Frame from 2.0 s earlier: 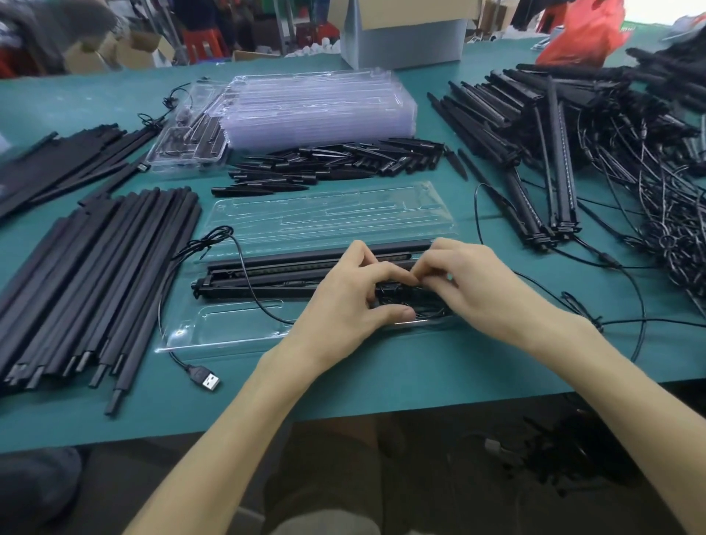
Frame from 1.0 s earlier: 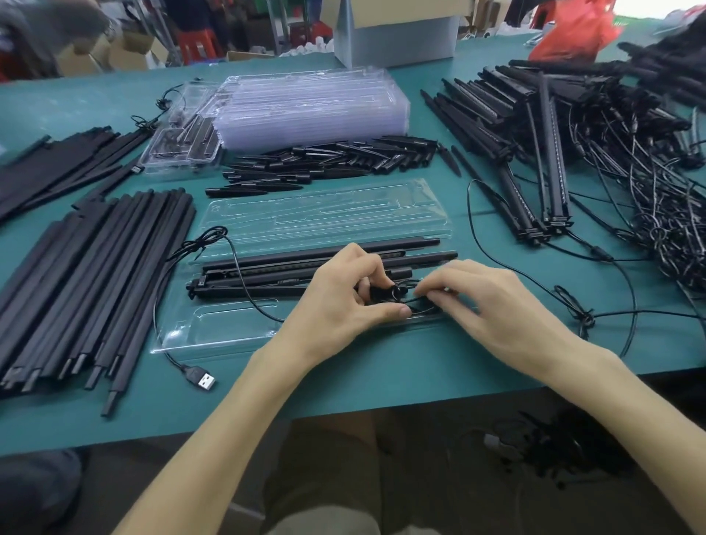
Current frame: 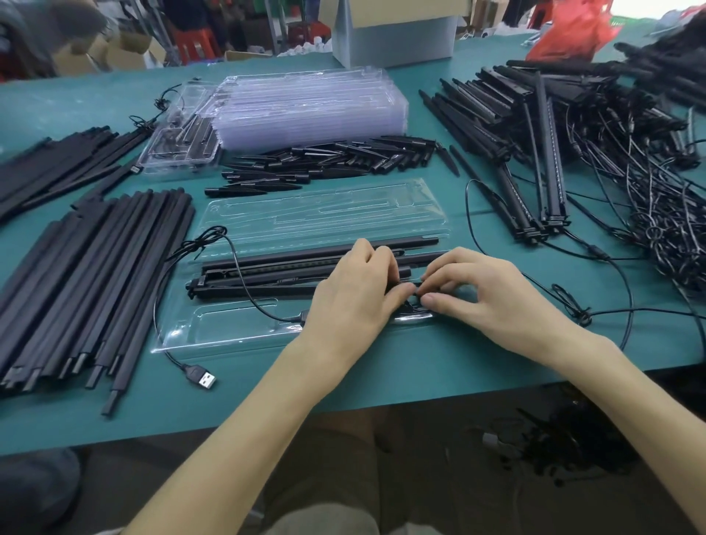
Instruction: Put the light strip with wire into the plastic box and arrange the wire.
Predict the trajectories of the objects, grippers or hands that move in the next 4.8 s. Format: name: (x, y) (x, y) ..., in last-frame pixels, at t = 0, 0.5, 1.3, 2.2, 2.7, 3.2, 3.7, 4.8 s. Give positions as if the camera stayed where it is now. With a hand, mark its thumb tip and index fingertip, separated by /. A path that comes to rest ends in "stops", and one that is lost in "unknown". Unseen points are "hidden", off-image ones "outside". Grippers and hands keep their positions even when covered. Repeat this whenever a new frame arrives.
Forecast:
black light strip with USB cable: (309, 282) (309, 281) (311, 281) (313, 281) (312, 280) (312, 281) (312, 281) (340, 267)
left hand: (414, 280)/(392, 275) (413, 278)/(388, 274) (331, 265)/(334, 259) (321, 286)/(333, 280) (355, 284)/(366, 271) (401, 302)/(372, 287) (399, 289)/(372, 285) (275, 251)/(293, 246)
right hand: (422, 301)/(420, 295) (405, 309)/(404, 279) (404, 333)/(409, 283) (405, 330)/(412, 276) (399, 327)/(409, 274) (403, 323)/(418, 281) (402, 327)/(405, 286) (432, 300)/(429, 277)

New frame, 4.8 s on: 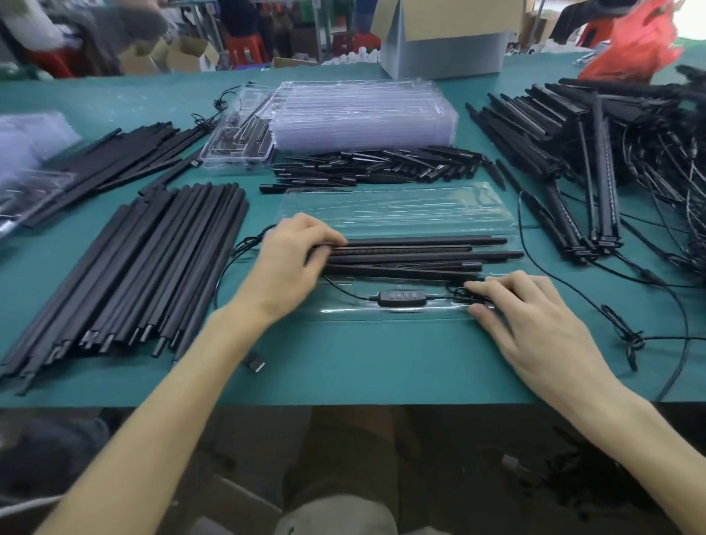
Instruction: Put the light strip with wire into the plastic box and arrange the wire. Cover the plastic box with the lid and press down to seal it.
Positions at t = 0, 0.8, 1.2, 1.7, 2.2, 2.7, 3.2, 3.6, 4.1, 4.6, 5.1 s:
clear plastic clamshell box: (388, 255) (388, 255) (388, 255) (388, 255) (389, 252) (396, 242) (357, 240) (359, 249) (367, 274) (366, 271) (393, 264)
black light strip with USB cable: (386, 268) (389, 267) (387, 267) (384, 268) (387, 264) (386, 263) (343, 264) (344, 266) (359, 270) (359, 270) (390, 261)
left hand: (325, 248)/(342, 244) (276, 273)/(276, 261) (277, 272)/(268, 264) (307, 211)/(297, 198) (281, 195)/(277, 189) (254, 130)/(279, 150) (209, 129)/(219, 140) (281, 165)/(306, 190) (398, 270)/(385, 241) (279, 302)/(321, 246) (291, 280)/(342, 244)
right hand: (475, 308)/(472, 286) (478, 309)/(474, 288) (476, 310)/(473, 288) (477, 312)/(471, 290) (474, 310)/(470, 288) (473, 309)/(471, 290) (421, 303)/(423, 288) (425, 308)/(428, 290) (428, 309)/(429, 288) (428, 309)/(427, 286) (466, 301)/(458, 276)

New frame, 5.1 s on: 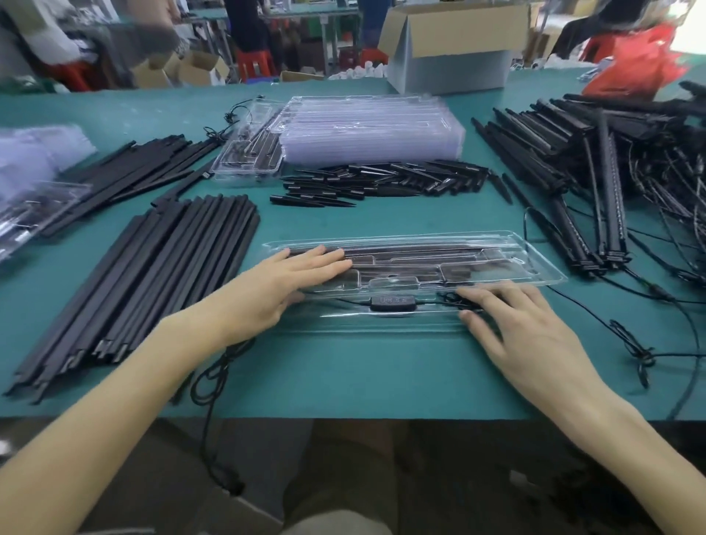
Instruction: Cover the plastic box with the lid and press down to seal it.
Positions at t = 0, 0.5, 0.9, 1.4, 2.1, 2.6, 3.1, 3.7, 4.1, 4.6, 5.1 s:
clear plastic clamshell box: (397, 277) (395, 277) (396, 279) (389, 281) (386, 280) (389, 270) (390, 265) (385, 245) stops
black light strip with USB cable: (394, 274) (392, 274) (391, 275) (384, 277) (381, 276) (383, 267) (384, 263) (380, 243) stops
left hand: (297, 291)/(348, 257) (246, 299)/(314, 271) (321, 314)/(319, 289) (303, 310)/(367, 275) (393, 309)/(375, 297) (393, 284)/(376, 283) (363, 272)/(371, 271) (374, 243)/(370, 248) (378, 248)/(375, 249) (377, 251)/(372, 254) (375, 243)/(372, 249)
right hand: (468, 314)/(461, 288) (465, 314)/(460, 289) (466, 318)/(464, 285) (507, 316)/(502, 315) (478, 321)/(481, 291) (424, 286)/(417, 286) (410, 271)/(413, 278) (402, 244)/(408, 256) (404, 246)/(407, 258) (407, 252)/(407, 261) (404, 246)/(406, 256)

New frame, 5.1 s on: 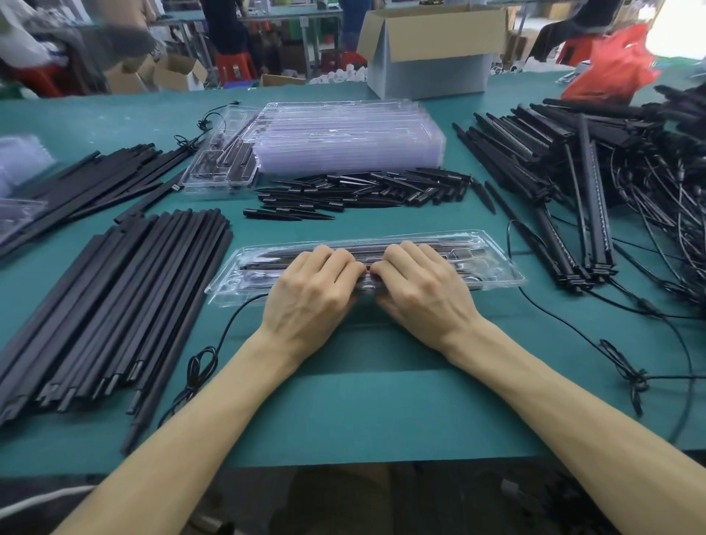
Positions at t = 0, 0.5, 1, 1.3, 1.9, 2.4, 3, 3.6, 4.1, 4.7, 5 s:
clear plastic clamshell box: (364, 268) (365, 270) (365, 271) (362, 268) (327, 269) (323, 267) (321, 270) (316, 267) stops
black light strip with USB cable: (360, 264) (361, 267) (361, 267) (359, 265) (325, 267) (322, 264) (320, 266) (315, 263) stops
left hand: (356, 265)/(353, 269) (356, 270)/(353, 276) (354, 274)/(353, 278) (353, 271)/(351, 276) (296, 293)/(312, 277) (345, 278)/(363, 249) (338, 295)/(357, 274) (435, 287)/(435, 283) stops
right hand: (387, 266)/(390, 276) (388, 274)/(389, 280) (386, 274)/(390, 280) (388, 273)/(388, 277) (469, 286)/(471, 283) (466, 282)/(466, 289) (459, 290)/(458, 283) (462, 282)/(465, 287) stops

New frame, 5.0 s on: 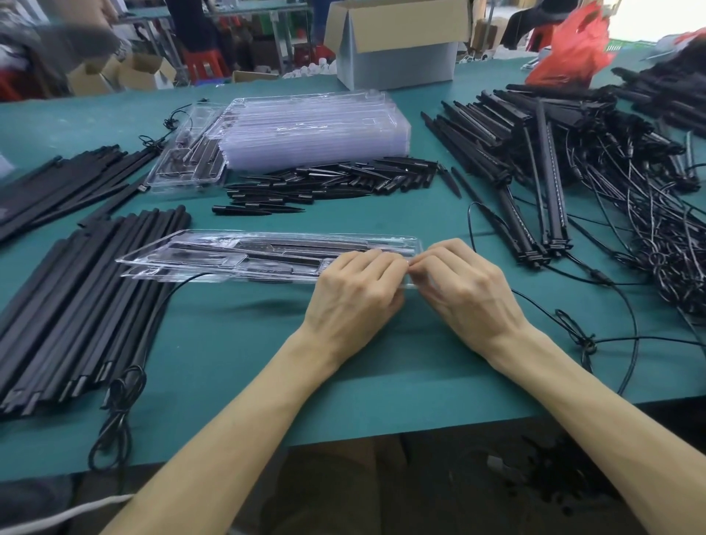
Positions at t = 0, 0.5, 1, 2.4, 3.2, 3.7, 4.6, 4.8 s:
clear plastic clamshell box: (277, 258) (279, 258) (279, 258) (315, 260) (342, 270) stops
black light strip with USB cable: (276, 256) (278, 256) (278, 256) (311, 259) (338, 267) stops
left hand: (392, 270)/(395, 272) (394, 268)/(395, 274) (390, 270)/(397, 273) (282, 284)/(289, 235) (320, 247)/(308, 223) (328, 256)/(312, 222) (250, 245)/(261, 233) (223, 265)/(189, 252)
right hand: (424, 260)/(425, 269) (425, 260)/(425, 269) (426, 258)/(425, 269) (482, 283)/(444, 256) (366, 250)/(370, 224) (361, 257)/(362, 224) stops

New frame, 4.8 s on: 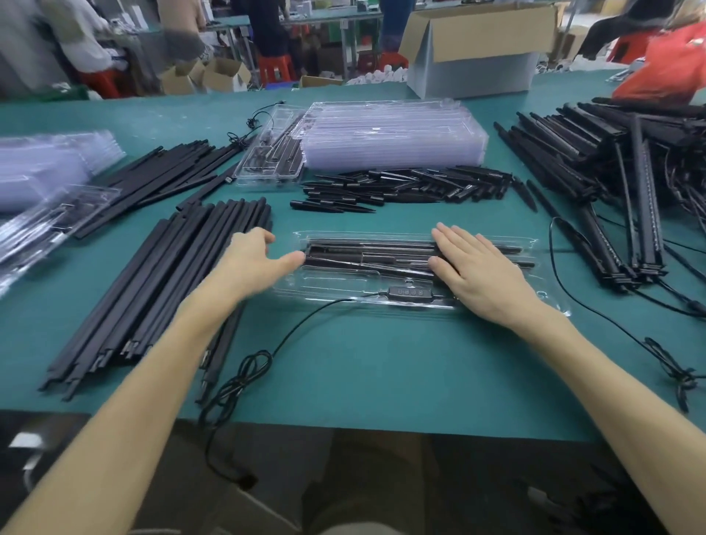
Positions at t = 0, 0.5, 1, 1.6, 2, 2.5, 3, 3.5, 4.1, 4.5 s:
clear plastic clamshell box: (416, 271) (414, 272) (413, 273) (413, 272) (413, 271) (412, 272) (413, 273) (415, 275) (440, 301) (448, 255)
black light strip with USB cable: (410, 267) (409, 269) (408, 270) (409, 269) (409, 268) (408, 268) (409, 269) (409, 269) (429, 290) (440, 242)
left hand: (304, 255)/(273, 240) (284, 301)/(281, 254) (280, 301)/(277, 277) (262, 277)/(279, 257) (267, 280)/(279, 252) (269, 277)/(276, 272) (339, 248)/(330, 228) (380, 255)/(363, 223) (351, 255)/(367, 241) (317, 242)/(332, 226)
right hand: (434, 257)/(435, 225) (434, 257)/(434, 227) (435, 257)/(435, 227) (436, 257)/(436, 228) (435, 257)/(435, 228) (436, 257)/(435, 228) (433, 258)/(434, 229) (432, 263)/(440, 234) (458, 280)/(508, 270) (484, 247)/(512, 271)

